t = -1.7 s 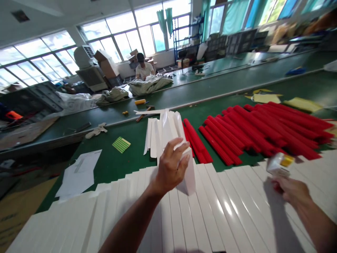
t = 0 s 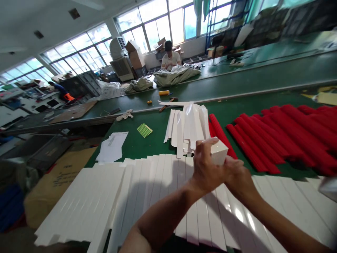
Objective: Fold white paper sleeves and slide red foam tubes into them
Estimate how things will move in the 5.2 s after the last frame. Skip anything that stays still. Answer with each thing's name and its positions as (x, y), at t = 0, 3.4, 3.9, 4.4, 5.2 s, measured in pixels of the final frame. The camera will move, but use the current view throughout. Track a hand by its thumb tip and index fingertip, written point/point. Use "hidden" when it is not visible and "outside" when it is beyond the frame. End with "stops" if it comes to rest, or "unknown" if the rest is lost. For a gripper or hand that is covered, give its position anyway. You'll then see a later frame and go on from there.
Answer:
long white paper sleeve box: hidden (243, 172) (247, 174) (237, 161) (241, 164)
left hand: (230, 159)/(215, 140) (261, 175)/(244, 145) (267, 179)/(237, 150) (256, 165)/(232, 138) (244, 163)/(246, 147)

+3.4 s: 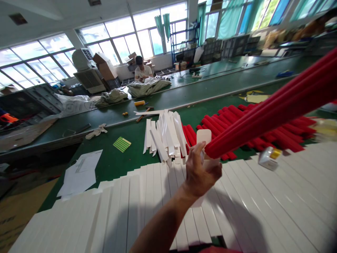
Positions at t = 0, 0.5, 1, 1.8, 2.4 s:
long white paper sleeve box: (205, 165) (208, 166) (200, 157) (202, 159) (202, 160)
left hand: (218, 164)/(201, 143) (221, 166)/(198, 147) (212, 157)/(193, 139) (202, 158)/(203, 144) (201, 152)/(207, 144)

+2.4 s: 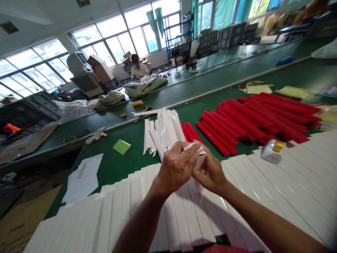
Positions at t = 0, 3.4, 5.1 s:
long white paper sleeve box: (198, 162) (200, 162) (178, 183)
left hand: (196, 153)/(202, 144) (201, 156)/(207, 147) (181, 160)/(165, 145)
right hand: (191, 165)/(196, 142) (261, 147)/(264, 156) (179, 186)/(187, 188)

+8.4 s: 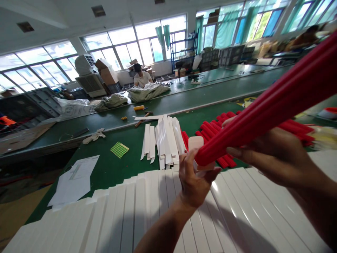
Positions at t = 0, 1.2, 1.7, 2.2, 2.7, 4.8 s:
long white paper sleeve box: (201, 165) (197, 160) (195, 158) (195, 161) (192, 160) (199, 168)
bunch of red foam tubes: (269, 107) (196, 157) (198, 153) hidden hidden hidden
left hand: (221, 169)/(194, 150) (213, 160)/(188, 147) (191, 152)/(188, 138) (192, 152)/(198, 144) (189, 158)/(194, 143) (192, 162)/(203, 150)
right hand: (225, 152)/(223, 135) (216, 143)/(202, 139) (201, 147)/(193, 144) (199, 149)/(197, 150) (183, 168)/(189, 147) (277, 164)/(275, 165)

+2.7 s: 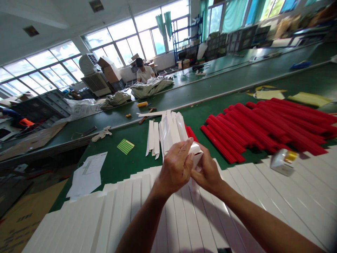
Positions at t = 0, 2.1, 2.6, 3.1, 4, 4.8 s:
long white paper sleeve box: (195, 158) (203, 166) (197, 163) (195, 167) (199, 155) (191, 157)
left hand: (192, 156)/(197, 140) (195, 160)/(207, 148) (194, 156)/(200, 146) (197, 157)/(202, 148) (203, 159)/(194, 141) (196, 157)/(183, 144)
right hand: (186, 166)/(193, 144) (294, 160)/(291, 161) (279, 166)/(289, 174) (249, 161)/(257, 166) (197, 153)/(210, 160) (187, 176)/(194, 177)

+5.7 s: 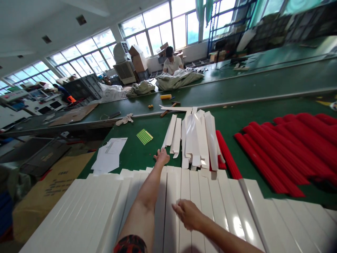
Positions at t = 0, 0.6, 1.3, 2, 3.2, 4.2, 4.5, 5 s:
long white paper sleeve box: (173, 200) (173, 200) (215, 184) (226, 173) (249, 175) (269, 187) (269, 189) (259, 188)
bunch of red foam tubes: (227, 154) (227, 154) (227, 154) (240, 152) hidden (278, 192) (282, 194) hidden
left hand: (170, 153)/(167, 148) (170, 150)/(166, 146) (178, 154)/(190, 155) (250, 167)/(222, 147) (277, 193)/(235, 151) (309, 214)/(255, 170) (299, 223)/(275, 179) (260, 188)/(256, 171)
right hand: (174, 204)/(182, 219) (195, 200)/(200, 209) (223, 209)/(208, 152) (239, 165)/(233, 163) outside outside/(290, 158) (290, 181)/(262, 169) (271, 177)/(267, 173)

